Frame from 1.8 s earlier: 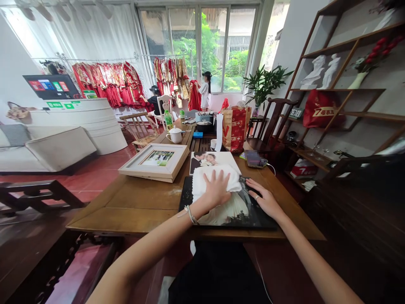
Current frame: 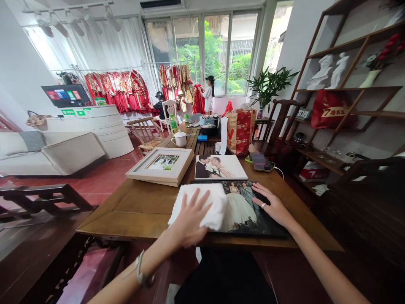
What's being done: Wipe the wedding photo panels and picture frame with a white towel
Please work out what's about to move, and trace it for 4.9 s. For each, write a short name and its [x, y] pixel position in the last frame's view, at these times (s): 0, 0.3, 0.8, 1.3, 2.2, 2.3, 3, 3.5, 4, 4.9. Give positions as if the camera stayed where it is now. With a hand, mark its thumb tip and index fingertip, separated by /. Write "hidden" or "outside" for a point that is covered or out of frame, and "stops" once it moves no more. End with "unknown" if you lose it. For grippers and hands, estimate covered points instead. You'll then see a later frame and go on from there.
white towel: [198, 207] [202, 215] [200, 197] [205, 201] [211, 190] [211, 191] [215, 192] [232, 227] [221, 191] [232, 186]
left hand: [207, 228]/[214, 205] [210, 238]/[220, 211] [211, 214]/[215, 193] [217, 214]/[221, 194] [226, 198]/[224, 181] [228, 201]/[225, 182] [230, 201]/[230, 185] [250, 262]/[255, 223] [237, 205]/[236, 185] [248, 196]/[247, 181]

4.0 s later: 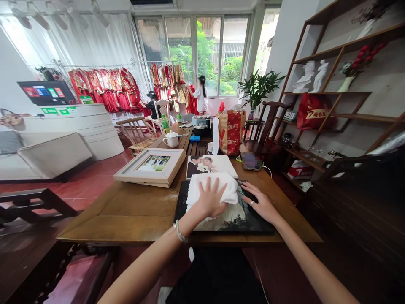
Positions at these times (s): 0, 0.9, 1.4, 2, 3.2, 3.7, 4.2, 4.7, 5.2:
white towel: [212, 191] [223, 186] [236, 224] [228, 190] [230, 231] [215, 194] [211, 198] [203, 219] [202, 190]
left hand: [227, 204]/[226, 184] [238, 195]/[237, 180] [261, 253]/[256, 216] [245, 203]/[244, 186] [254, 266]/[251, 222] [232, 208]/[230, 187] [224, 213]/[227, 191] [210, 245]/[224, 213] [213, 201]/[217, 185]
right hand: [243, 197]/[239, 186] [244, 197]/[240, 187] [248, 191]/[241, 185] [250, 196]/[248, 179] [245, 195]/[240, 186] stops

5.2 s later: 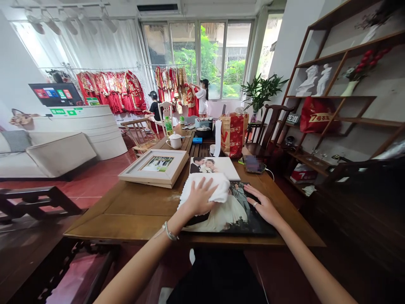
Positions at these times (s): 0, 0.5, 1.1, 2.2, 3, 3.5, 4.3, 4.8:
white towel: [204, 191] [198, 234] [191, 198] [198, 226] [199, 228] [206, 190] [215, 189] [220, 209]
left hand: [215, 202]/[219, 186] [197, 265]/[220, 226] [201, 214]/[206, 195] [200, 255]/[216, 220] [207, 256]/[218, 219] [220, 202]/[219, 182] [230, 201]/[227, 181] [237, 232]/[236, 202]

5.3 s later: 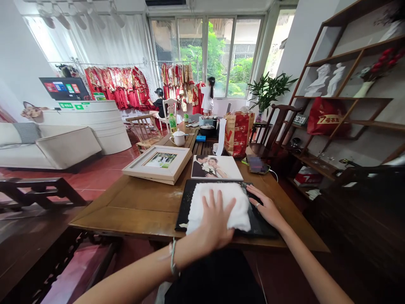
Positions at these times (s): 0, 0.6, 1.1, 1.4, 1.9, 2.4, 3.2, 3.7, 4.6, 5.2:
white towel: [219, 208] [224, 186] [239, 223] [233, 193] [249, 234] [216, 187] [197, 187] [194, 227] [227, 223] [229, 212]
left hand: [236, 230]/[235, 199] [239, 197]/[237, 179] [261, 254]/[257, 215] [250, 209]/[244, 186] [270, 271]/[262, 220] [232, 201]/[226, 179] [207, 196]/[210, 180] [200, 254]/[212, 218] [243, 254]/[247, 216] [248, 240]/[247, 205]

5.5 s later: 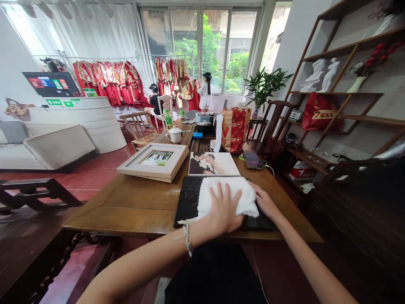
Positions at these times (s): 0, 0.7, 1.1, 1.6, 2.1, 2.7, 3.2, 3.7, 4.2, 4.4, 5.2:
white towel: [227, 197] [240, 221] [224, 181] [231, 225] [218, 191] [209, 188] [252, 231] [216, 184] [221, 206] [209, 184] [203, 185]
left hand: [245, 216]/[240, 191] [266, 249]/[254, 210] [241, 191]/[236, 176] [253, 260]/[252, 220] [234, 206]/[231, 185] [223, 200]/[222, 182] [288, 267]/[265, 219] [234, 194]/[227, 176] [239, 228]/[239, 200] [223, 194]/[223, 177] [216, 195]/[220, 181]

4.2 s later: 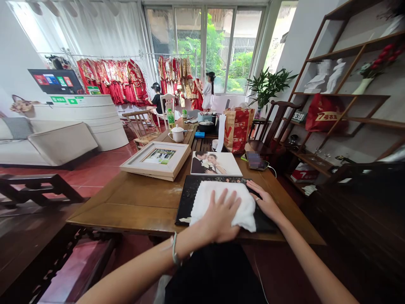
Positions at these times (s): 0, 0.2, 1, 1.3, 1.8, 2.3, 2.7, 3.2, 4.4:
white towel: [223, 206] [211, 184] [206, 184] [194, 194] [196, 193] [190, 194] [193, 202] [216, 190] [241, 223]
left hand: [240, 228]/[241, 200] [225, 194]/[225, 177] [218, 194]/[223, 180] [205, 208]/[212, 191] [209, 205]/[214, 189] [202, 207]/[208, 189] [204, 219]/[213, 197] [234, 202]/[229, 182] [268, 251]/[259, 213]

